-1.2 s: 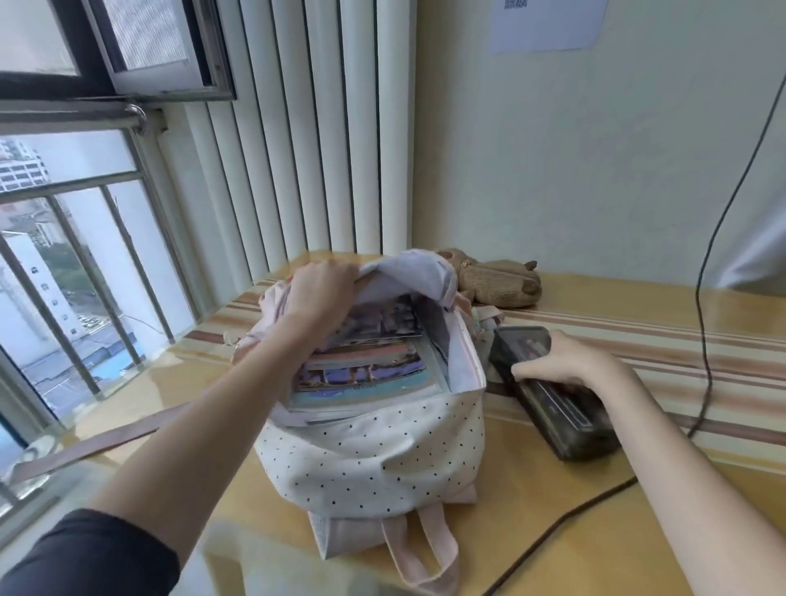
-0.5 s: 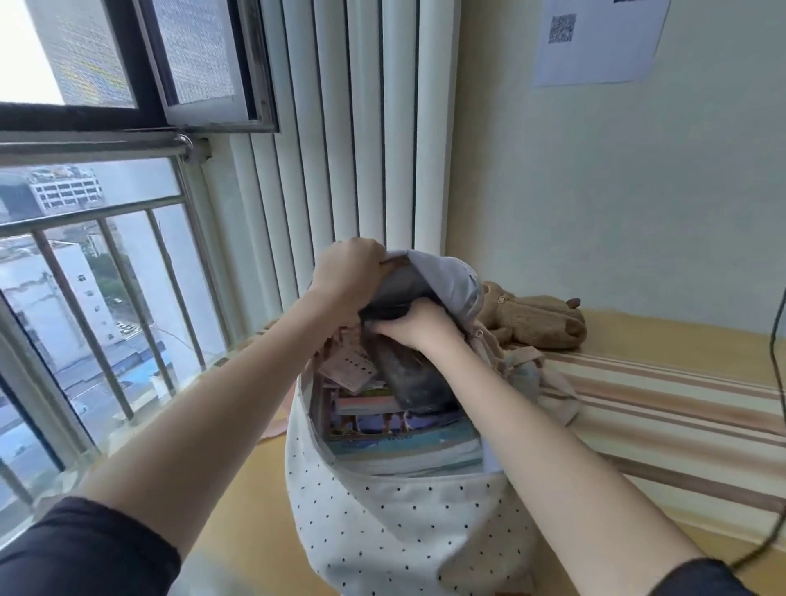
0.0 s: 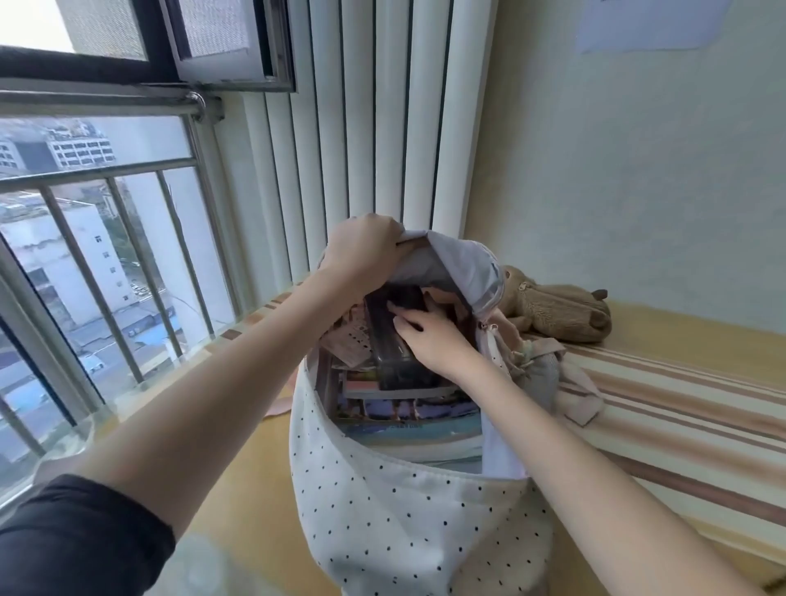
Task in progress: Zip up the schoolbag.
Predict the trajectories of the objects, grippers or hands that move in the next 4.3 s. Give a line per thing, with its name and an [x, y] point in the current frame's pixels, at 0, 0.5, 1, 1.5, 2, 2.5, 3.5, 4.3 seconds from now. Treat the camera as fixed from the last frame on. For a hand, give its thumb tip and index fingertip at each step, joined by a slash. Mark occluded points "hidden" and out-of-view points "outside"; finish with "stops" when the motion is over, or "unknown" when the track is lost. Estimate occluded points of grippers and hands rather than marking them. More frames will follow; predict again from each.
dark mesh pencil case: [403, 338] [391, 354] [398, 372] hidden hidden hidden hidden hidden
pink and white polka-dot schoolbag: [418, 424] [413, 437] [409, 434] [407, 439] [406, 431] [414, 425] [416, 440] [401, 446]
left hand: [422, 228]/[386, 246] [419, 292]/[366, 299] [350, 317]/[352, 294] [307, 396]/[332, 396] [299, 355]/[278, 361] [296, 380]/[287, 401] [302, 395]/[313, 380] [433, 417]/[390, 442]
right hand: [392, 313]/[383, 299] [387, 320]/[386, 323] [408, 315]/[410, 304] [430, 322]/[398, 319] [343, 376]/[353, 399] [286, 405]/[287, 384] [291, 414]/[299, 420] [454, 409]/[437, 416]

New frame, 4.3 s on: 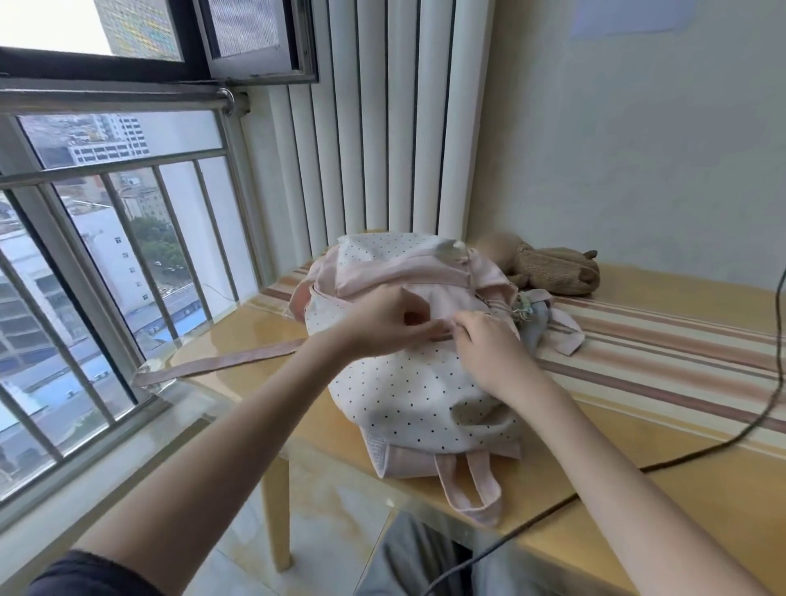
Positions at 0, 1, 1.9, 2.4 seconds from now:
left hand: [439, 323]/[407, 342] [526, 361]/[484, 360] [496, 374]/[475, 380] [425, 259]/[410, 236]
right hand: [455, 318]/[443, 328] [523, 319]/[552, 334] [508, 297]/[508, 294] [447, 260]/[452, 233]

